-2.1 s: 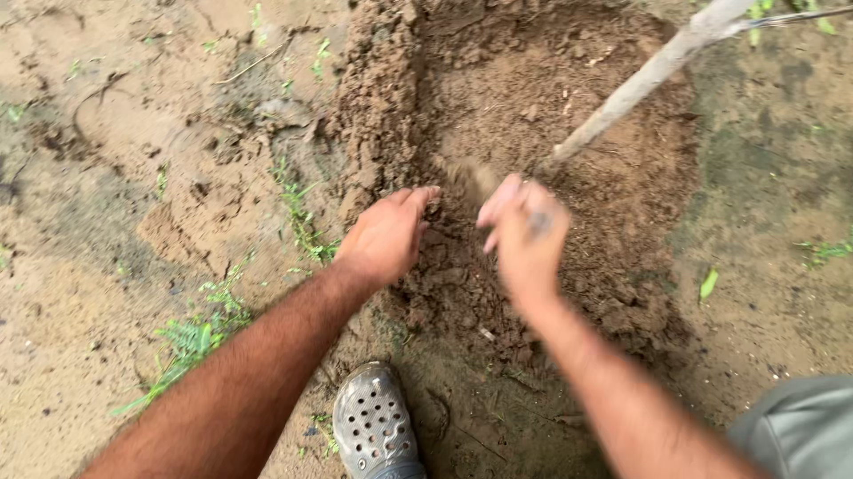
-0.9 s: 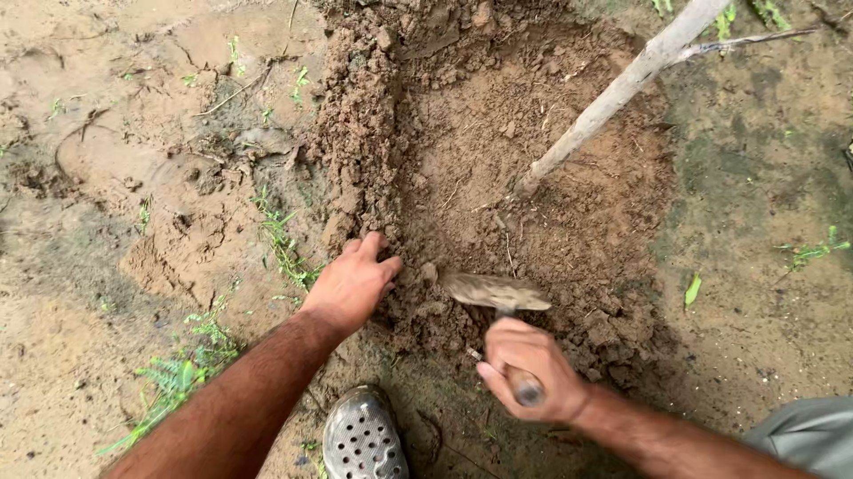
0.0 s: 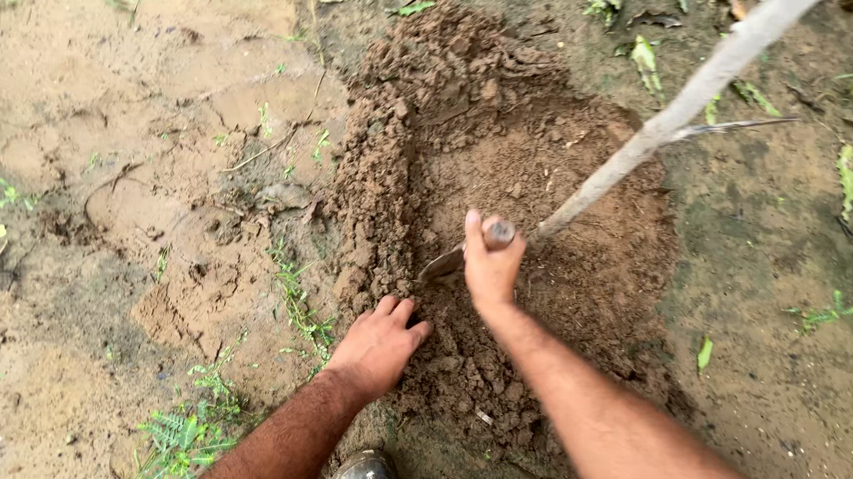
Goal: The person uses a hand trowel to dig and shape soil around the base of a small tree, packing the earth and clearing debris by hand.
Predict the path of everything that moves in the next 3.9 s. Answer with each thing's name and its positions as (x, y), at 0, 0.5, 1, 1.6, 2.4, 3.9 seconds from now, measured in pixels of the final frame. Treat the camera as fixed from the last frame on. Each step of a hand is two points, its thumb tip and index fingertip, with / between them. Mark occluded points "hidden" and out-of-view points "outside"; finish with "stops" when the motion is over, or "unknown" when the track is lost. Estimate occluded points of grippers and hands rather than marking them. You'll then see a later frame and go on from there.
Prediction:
hand trowel with wooden handle: (467, 253) (506, 283) (562, 330) (530, 338) (536, 317) (627, 314)
left hand: (382, 352)/(425, 325) (383, 350)/(430, 323) (404, 345)/(448, 318) (404, 367)/(442, 348) (464, 392)/(457, 302) (560, 295)/(565, 288)
right hand: (474, 220)/(491, 228) (504, 272)/(507, 284) (552, 331)/(558, 347) (515, 355)/(531, 373) (534, 333)/(541, 344) (611, 329)/(601, 319)

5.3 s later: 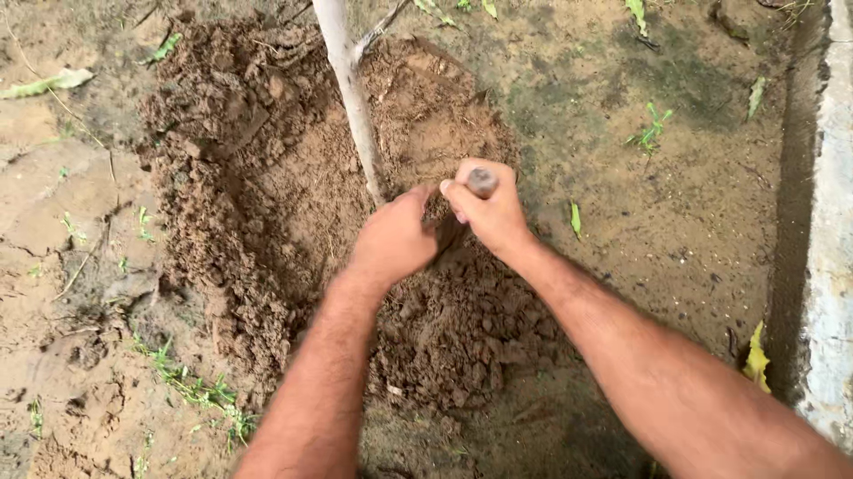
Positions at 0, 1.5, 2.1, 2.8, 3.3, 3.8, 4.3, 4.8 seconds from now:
hand trowel with wooden handle: (461, 210) (500, 165) (486, 192) (478, 198) (495, 147) (462, 210) (482, 137) (481, 192)
left hand: (424, 234)/(428, 181) (414, 221)/(420, 172) (515, 198)/(516, 170) (500, 209)/(501, 181) (531, 146)/(515, 121) (496, 200)/(482, 182) (521, 122)/(506, 110) (519, 176)/(497, 164)
right hand: (446, 189)/(459, 202) (517, 114)/(522, 151) (455, 193)/(459, 194) (463, 197)/(458, 199) (489, 138)/(476, 143) (444, 206)/(438, 214) (492, 123)/(470, 131) (467, 184)/(459, 192)

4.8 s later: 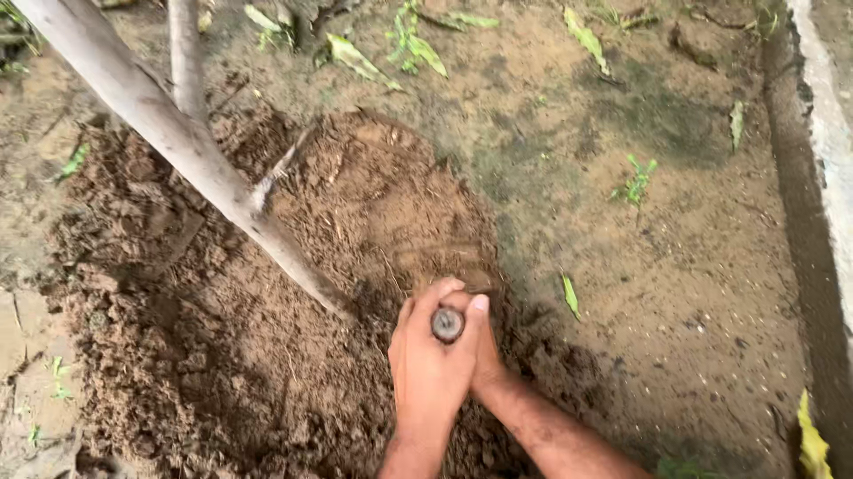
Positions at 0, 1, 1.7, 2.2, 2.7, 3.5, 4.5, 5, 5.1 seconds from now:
hand trowel with wooden handle: (446, 321) (476, 317) (425, 217) (471, 312) (462, 310) (374, 191) (408, 169) (380, 195) (371, 153)
left hand: (485, 308)/(460, 288) (503, 296)/(478, 278) (449, 205)/(436, 200) (495, 300)/(467, 285) (441, 348)/(450, 289) (368, 245)/(373, 190) (433, 308)/(420, 243) (424, 339)/(412, 292) (419, 339)/(407, 290)
right hand: (430, 309)/(424, 314) (447, 317)/(439, 304) (431, 203)/(415, 215) (462, 294)/(443, 302) (434, 295)/(437, 298) (350, 166)/(364, 179) (392, 116)/(405, 137) (359, 168)/(372, 182) (352, 129)/(368, 149)

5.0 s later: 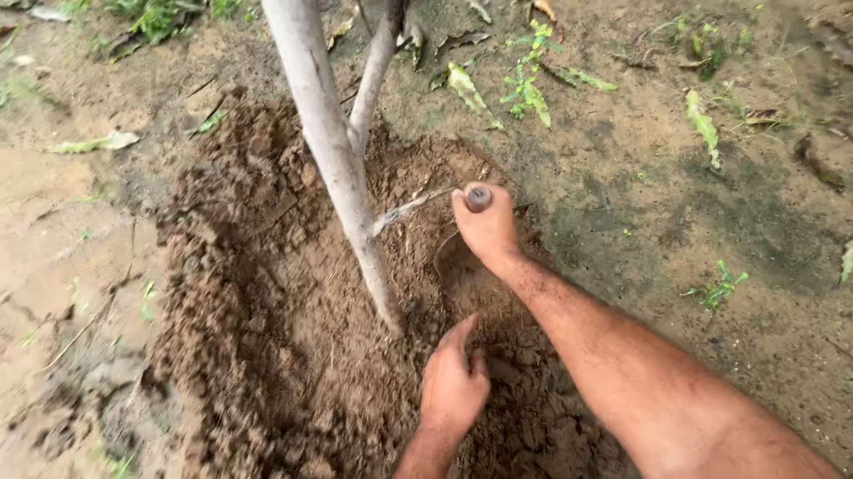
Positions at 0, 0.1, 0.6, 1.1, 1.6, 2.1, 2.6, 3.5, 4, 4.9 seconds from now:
hand trowel with wooden handle: (464, 224) (467, 186) (468, 165) (478, 183) (481, 275) (442, 162) (458, 206) (484, 217) (460, 171) (469, 187)
left hand: (472, 362)/(470, 317) (467, 361)/(466, 314) (467, 351)/(456, 305) (469, 372)/(472, 327) (469, 319)/(444, 293) (461, 303)/(436, 251) (483, 294)/(437, 244) (500, 312)/(456, 271) (469, 245)/(428, 208) (490, 275)/(441, 238)
right hand: (452, 196)/(460, 211) (456, 162)/(466, 183) (469, 123)/(481, 140) (460, 167)/(467, 184) (475, 248)/(485, 268) (431, 118)/(450, 140) (451, 189)/(462, 202) (467, 200)/(487, 215) (467, 146)/(474, 153) (468, 167)/(486, 181)

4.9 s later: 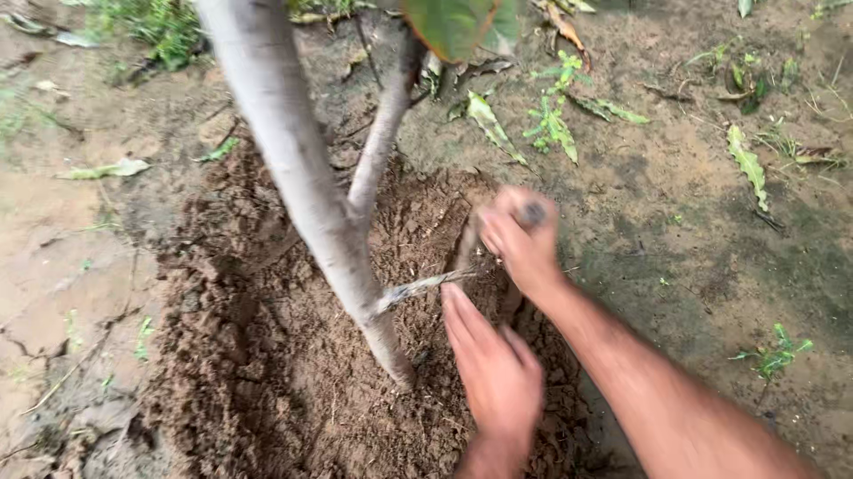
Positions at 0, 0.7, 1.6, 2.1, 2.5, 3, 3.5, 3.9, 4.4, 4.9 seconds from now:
hand trowel with wooden handle: (485, 233) (503, 238) (499, 340) outside outside (523, 455) (616, 413) (621, 440) (672, 390) (642, 345)
left hand: (504, 331)/(451, 289) (501, 335)/(469, 274) (482, 440)/(462, 380) outside outside outside (626, 439)/(598, 437) (618, 457)/(604, 453) (521, 396)/(471, 357) (566, 401)/(531, 355)
right hand: (484, 211)/(504, 228) (505, 217)/(515, 233) (493, 327)/(503, 342) (417, 477)/outside outside (538, 454)/(544, 462) (716, 406)/(694, 408) outside/(666, 440) (749, 425)/(704, 371) (712, 374)/(683, 342)

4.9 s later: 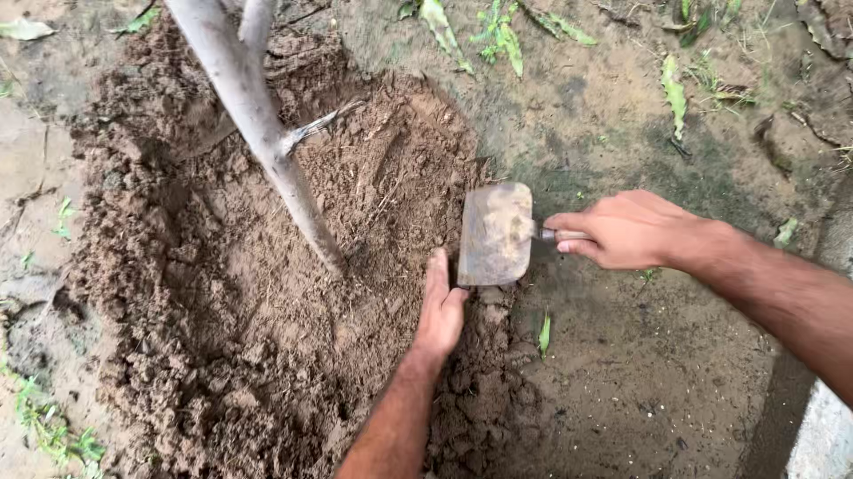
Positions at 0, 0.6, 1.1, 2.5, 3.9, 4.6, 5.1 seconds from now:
hand trowel with wooden handle: (520, 234) (533, 246) (481, 198) (437, 278) (314, 270) (273, 311) (275, 328)
left hand: (458, 287)/(436, 254) (523, 294)/(472, 256) (430, 259)/(394, 242) (321, 338)/(313, 308) (256, 332)/(270, 325) (260, 337)/(280, 311) (258, 346)/(278, 341)
right hand: (567, 251)/(554, 233) (560, 259)/(571, 249) (513, 204)/(528, 195) (470, 298)/(478, 280) (286, 242)/(291, 269) (256, 299)/(271, 321) (257, 325)/(274, 338)

